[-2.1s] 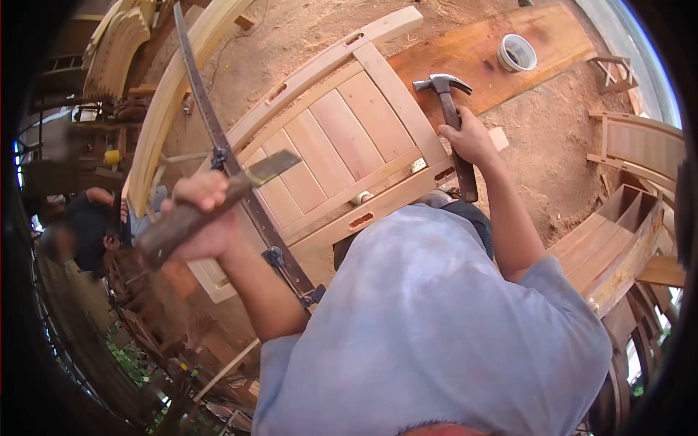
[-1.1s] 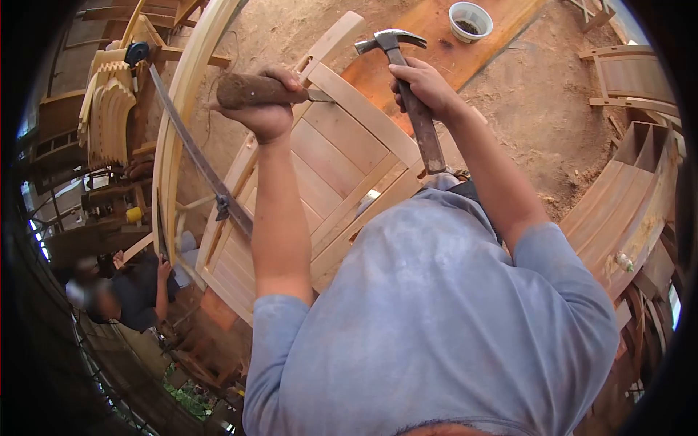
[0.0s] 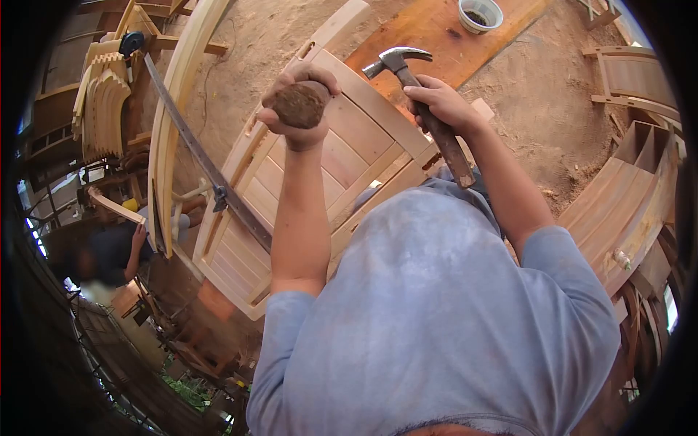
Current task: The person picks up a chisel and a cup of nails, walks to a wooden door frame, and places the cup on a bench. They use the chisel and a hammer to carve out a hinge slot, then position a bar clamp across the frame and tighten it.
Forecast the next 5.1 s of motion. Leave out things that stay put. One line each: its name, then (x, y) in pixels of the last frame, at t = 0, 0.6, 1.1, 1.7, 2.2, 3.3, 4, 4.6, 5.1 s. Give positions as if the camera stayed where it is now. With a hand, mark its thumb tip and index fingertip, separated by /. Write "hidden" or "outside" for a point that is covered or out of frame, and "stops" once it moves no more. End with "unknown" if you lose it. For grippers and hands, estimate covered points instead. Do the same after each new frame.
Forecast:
wooden-handled chisel: (303, 102) (333, 127) (343, 146) (347, 144) (326, 137) (304, 109) (308, 107) (312, 107) (320, 105)
claw hammer: (426, 110) (456, 127) (453, 132) (433, 145) (450, 115) outside outside (341, 8) (376, 53)
left hand: (232, 121)/(320, 86) (244, 167)/(324, 91) (257, 180)/(352, 138) (278, 183)/(330, 99) (241, 166)/(338, 123) (251, 114)/(326, 95) (258, 112)/(329, 92) (257, 113)/(330, 104) (275, 109)/(341, 85)
right hand: (406, 89)/(405, 93) (441, 107)/(441, 111) (436, 112)/(437, 117) (415, 131)/(416, 133) (430, 90)/(431, 96) (370, 23)/outside outside (377, 62)/outside (416, 75)/(327, 35)

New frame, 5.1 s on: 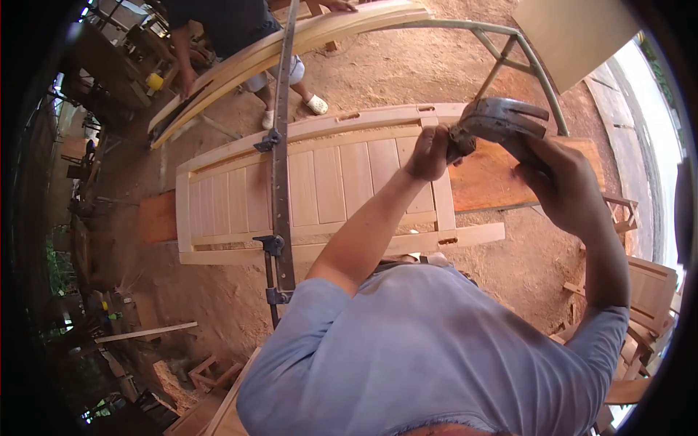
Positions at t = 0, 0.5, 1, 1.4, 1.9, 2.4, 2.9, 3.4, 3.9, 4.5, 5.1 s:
claw hammer: (529, 150) (529, 146) (531, 158) (497, 191) stops
long metal bar clamp: (280, 169) (280, 169) (280, 169) (284, 170) (288, 172) (283, 176) (272, 173) (267, 180) (262, 181) (299, 193) (345, 165)
left hand: (436, 126)/(463, 149) (445, 122)/(468, 147) (445, 125)/(457, 145) (298, 227)/(276, 227) (317, 249)/(295, 237) (319, 249)/(302, 235) (318, 251)/(303, 237) (285, 261)/(275, 244) (261, 257)/(250, 240) (301, 269)/(297, 249) (344, 81)/(352, 94)
right hand: (532, 170)/(521, 128) (534, 164)/(533, 121) (524, 162)/(525, 129) (489, 188)/(484, 174) (395, 251)/(397, 235) (312, 291)/(308, 289) (296, 287)/(292, 289) (265, 288)/(264, 287) (230, 280)/(228, 278) (285, 302)/(283, 305) (321, 319)/(327, 322)

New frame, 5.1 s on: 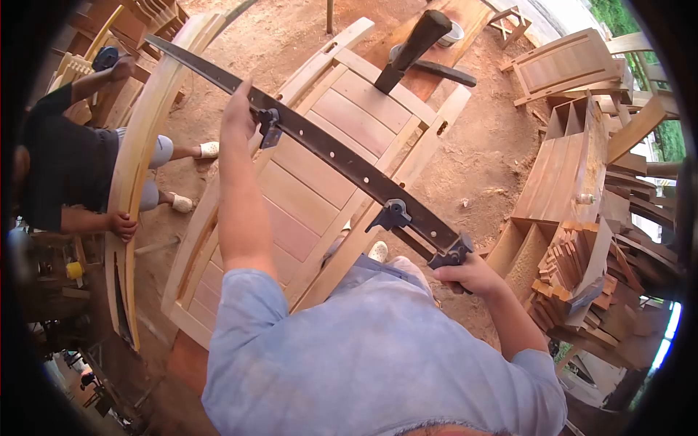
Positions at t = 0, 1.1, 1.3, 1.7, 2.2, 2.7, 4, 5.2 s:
left hand: (245, 76)/(257, 86) (254, 89)/(249, 94) (255, 89)/(250, 94) (254, 90)/(249, 96) (254, 87)/(249, 95) (352, 96)/(355, 109) (259, 98)/(262, 103) (255, 96)/(261, 105)
right hand: (435, 273)/(439, 271) (417, 241)/(421, 227) (414, 240)/(419, 228) (414, 239)/(418, 224) (415, 238)/(417, 223) (414, 239)/(417, 223) (415, 235)/(417, 218) (411, 240)/(414, 223)

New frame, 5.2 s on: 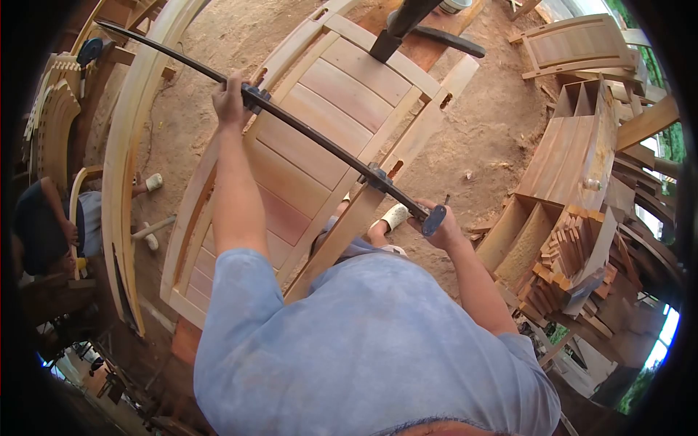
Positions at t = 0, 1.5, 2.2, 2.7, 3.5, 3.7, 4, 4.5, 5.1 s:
left hand: (237, 72)/(244, 80) (291, 93)/(288, 104) (445, 203)/(434, 202) (446, 211)/(437, 212) (444, 216)/(437, 217) (447, 216)/(438, 216) (447, 213)/(439, 214) (446, 218)/(440, 219) (452, 216)/(444, 217)
right hand: (409, 222)/(413, 204) (413, 217)/(415, 201) (409, 214)/(409, 193) (435, 221)/(420, 219) (460, 220)/(462, 211) (450, 191)/(449, 183) (423, 218)/(411, 219) (440, 247)/(430, 253) (436, 255)/(438, 242)

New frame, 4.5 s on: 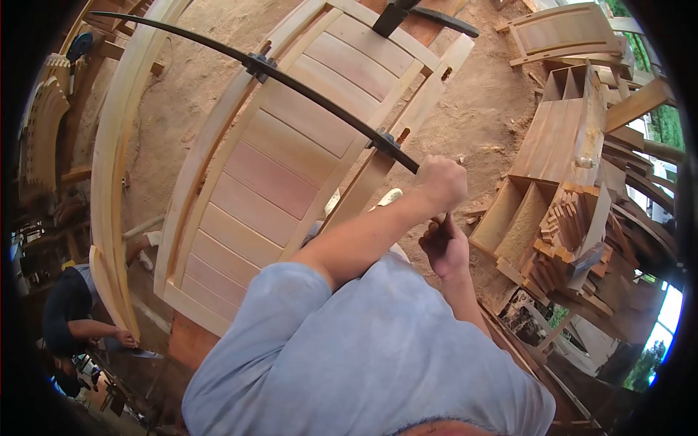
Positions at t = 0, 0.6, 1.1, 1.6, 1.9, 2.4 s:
long metal bar clamp: (309, 93) (308, 93) (305, 91) (311, 95) (326, 100) (312, 95)
right hand: (450, 215)/(441, 221) (447, 222)/(448, 209) (452, 214)/(454, 207) (483, 186)/(478, 182) (475, 189)/(476, 183) (485, 175)/(496, 170)

